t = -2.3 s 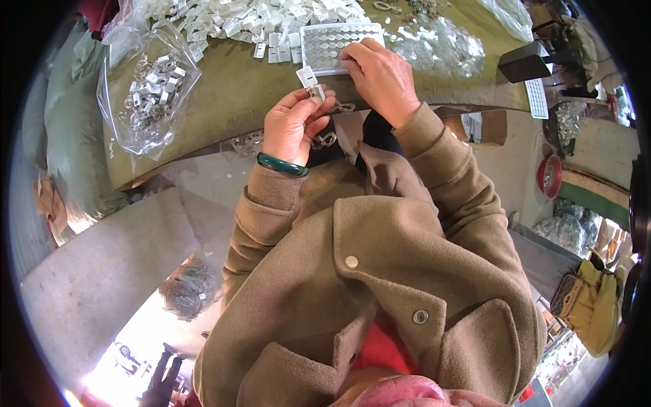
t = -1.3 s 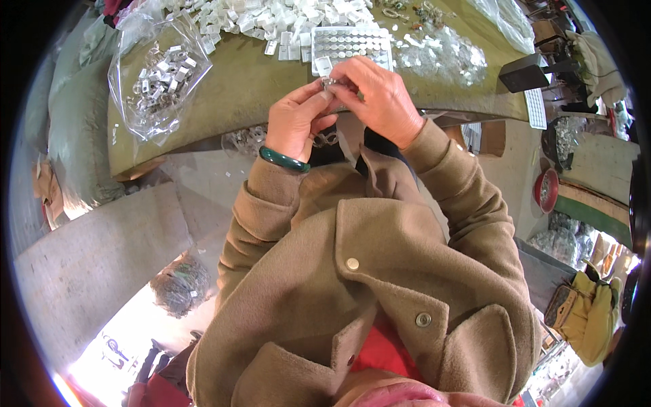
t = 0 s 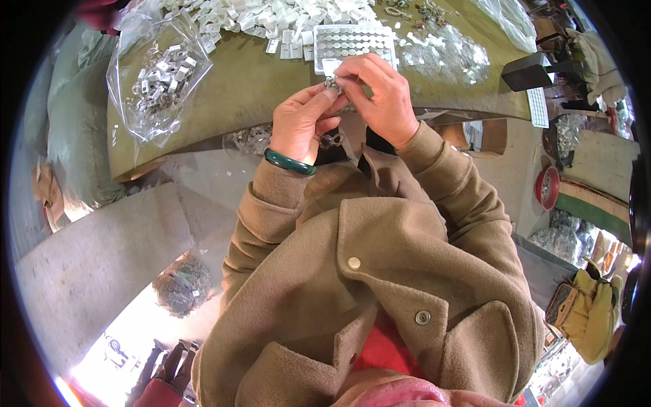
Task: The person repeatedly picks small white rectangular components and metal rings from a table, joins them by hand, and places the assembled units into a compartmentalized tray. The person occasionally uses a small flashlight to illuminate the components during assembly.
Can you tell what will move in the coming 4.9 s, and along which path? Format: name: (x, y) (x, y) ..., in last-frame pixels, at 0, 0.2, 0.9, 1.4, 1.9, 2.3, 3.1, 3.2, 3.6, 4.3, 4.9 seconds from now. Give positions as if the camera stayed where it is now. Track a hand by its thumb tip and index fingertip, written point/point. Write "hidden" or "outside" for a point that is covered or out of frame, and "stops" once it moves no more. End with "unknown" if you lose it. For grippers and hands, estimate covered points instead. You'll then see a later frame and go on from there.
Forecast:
white plastic LED module with wire: (332, 75) (333, 84) (326, 78) (335, 78) (350, 94) (372, 109) (373, 104) (373, 104) (376, 104) (371, 98) (370, 97)
left hand: (328, 91)/(333, 85) (330, 95)/(334, 88) (320, 96)/(329, 92) (316, 93)/(338, 92) (333, 86)/(347, 93) (369, 109)/(376, 106) (369, 97)/(380, 103) (369, 98)/(379, 103) (368, 98)/(379, 102) (363, 91)/(382, 96) (360, 91)/(380, 96)
right hand: (344, 81)/(341, 72) (351, 100)/(341, 91) (330, 84)/(344, 93) (339, 79)/(324, 79) (360, 104)/(350, 83) (393, 129)/(400, 100) (416, 111)/(420, 102) (423, 105)/(425, 99) (427, 78)/(431, 75) (438, 71)/(423, 63) (432, 63)/(421, 56)

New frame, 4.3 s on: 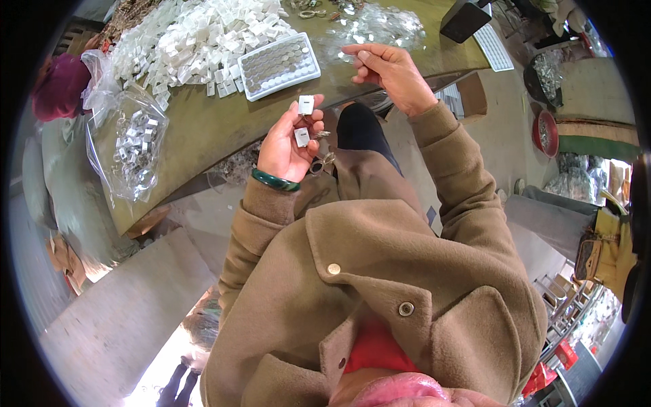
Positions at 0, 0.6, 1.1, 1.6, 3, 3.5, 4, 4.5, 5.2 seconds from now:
white plastic LED module with wire: (305, 105) (305, 104) (298, 95) (292, 87) (270, 101) (262, 104) (266, 107) (273, 107) (263, 104)
white plastic LED module with wire: (301, 136) (301, 136) (302, 126) (291, 118) (272, 132) (265, 136) (268, 139) (273, 144) (266, 137)
left hand: (293, 101)/(317, 98) (291, 102)/(316, 99) (290, 95)/(310, 82) (279, 83)/(298, 76) (253, 102)/(272, 93) (245, 108)/(263, 97) (248, 107)/(267, 105) (257, 107)/(277, 106) (250, 104)/(266, 103)
right hand: (361, 54)/(345, 52) (358, 48)/(347, 46) (330, 61)/(318, 45) (315, 81)/(297, 58) (303, 70)/(284, 57) (282, 92)/(273, 80) (281, 98)/(268, 94) (283, 100)/(280, 97) (278, 98)/(271, 93)

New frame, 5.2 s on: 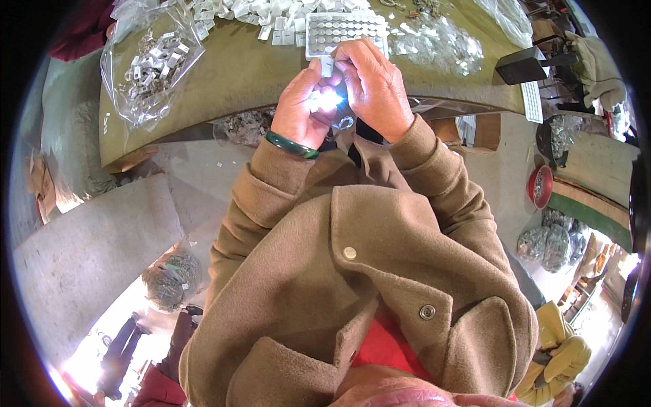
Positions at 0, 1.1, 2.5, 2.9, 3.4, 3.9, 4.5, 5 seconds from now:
small circuit board with looped LED wire: hidden hidden (359, 38) (338, 56) (348, 69) (350, 67) (333, 58) (326, 63)
white hinged plastic casing: hidden hidden hidden hidden hidden hidden (292, 67) (304, 60)
left hand: (312, 63)/(329, 68) (320, 59)/(326, 69) (349, 49)/(344, 40) (335, 65)/(335, 62) (337, 75)/(339, 76) (268, 41)/(260, 43) (273, 69)/(276, 68) (310, 72)/(311, 67)
right hand: (344, 67)/(343, 60) (342, 71)/(337, 63) (371, 35)/(362, 29) (346, 60)/(347, 60) (354, 64)/(353, 58) (355, 58)/(359, 61) (329, 56)/(329, 54) (331, 67)/(329, 63)

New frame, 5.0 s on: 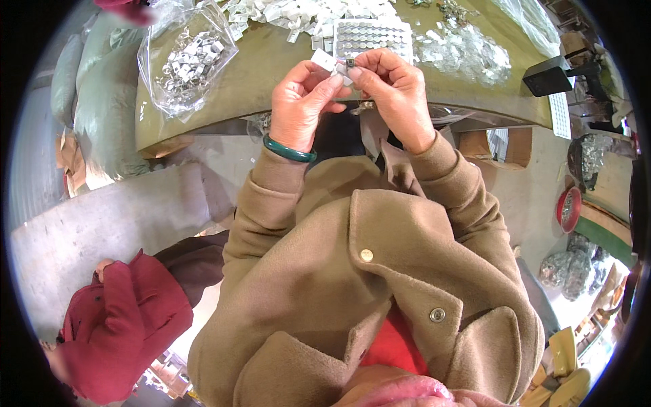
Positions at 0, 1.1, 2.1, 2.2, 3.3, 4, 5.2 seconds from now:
small circuit board with looped LED wire: (350, 67) (332, 61) (316, 69) (315, 68) (368, 106) (370, 98) (358, 91)
white hinged plastic casing: (330, 64) (323, 50) (308, 64) (308, 64) (350, 72) (353, 70) (337, 66)
left hand: (335, 76)/(336, 71) (320, 69)/(319, 53) (301, 68)/(314, 59) (299, 68)/(314, 59) (344, 82)/(354, 78) (350, 80)/(358, 77) (329, 73)/(339, 74)
right hand: (354, 72)/(353, 68) (339, 72)/(336, 47) (343, 76)/(341, 65) (342, 76)/(342, 67) (394, 53)/(394, 49) (388, 58)/(389, 51) (390, 47)/(385, 41)

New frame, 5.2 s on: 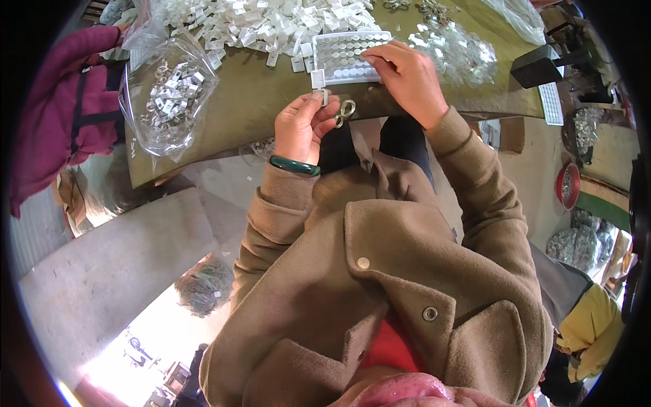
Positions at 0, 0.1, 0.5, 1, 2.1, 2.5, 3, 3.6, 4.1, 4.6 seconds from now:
small circuit board with looped LED wire: (345, 110) (349, 119) (346, 108) (340, 101) (354, 112) (359, 131) (386, 142) (360, 146) (374, 136) (372, 140)
white hinged plastic casing: (320, 86) (319, 86) (326, 82) (339, 86) (354, 101) (353, 102) (378, 119) (371, 113) (383, 93) (407, 127)
left hand: (314, 94)/(324, 94) (315, 94)/(325, 94) (323, 94)/(332, 89) (337, 102)/(343, 93) (339, 106)/(349, 101) (333, 99)/(352, 100) (371, 119)/(382, 119) (367, 113)/(380, 109) (377, 91)/(388, 91) (409, 132)/(404, 126)
right hand: (372, 60)/(367, 54) (364, 59)/(360, 54) (360, 65)/(356, 59) (353, 95)/(348, 90) (355, 93)/(337, 92) (356, 115)/(340, 91) (394, 129)/(397, 100) (410, 116)/(412, 102) (411, 114)/(416, 97) (420, 102)/(415, 88)

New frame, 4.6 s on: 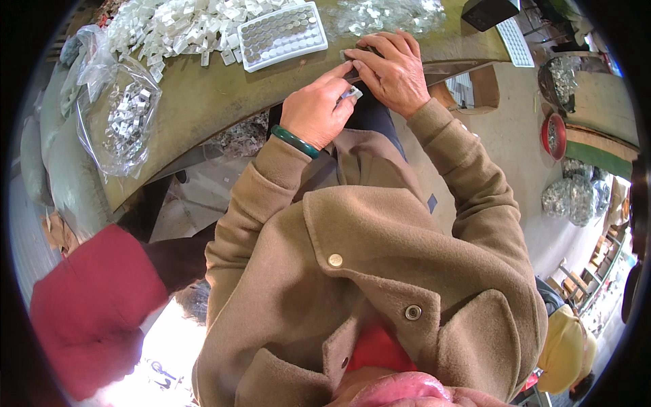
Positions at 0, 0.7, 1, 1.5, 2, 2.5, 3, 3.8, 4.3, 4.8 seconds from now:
small circuit board with looped LED wire: (316, 114) (313, 119) (312, 121) (308, 123) (301, 131) (294, 124) (286, 116) (276, 109) (282, 109) (277, 80)
white hinged plastic casing: (351, 93) (343, 85) (322, 77) (311, 67) (300, 81) (297, 78) (273, 68) (264, 69) (267, 62) (264, 36)
left hand: (353, 97)/(348, 93) (338, 85)/(342, 79) (314, 75)/(329, 74) (292, 68)/(314, 68) (291, 80)/(305, 79) (287, 79)/(297, 82) (262, 65)/(279, 58) (266, 56)/(278, 60) (266, 50)/(277, 52) (263, 19)/(275, 15)
right hand: (361, 64)/(353, 52) (375, 74)/(365, 61) (383, 58)/(378, 50) (332, 63)/(330, 51) (313, 73)/(310, 69) (314, 75)/(309, 69) outside outside outside outside

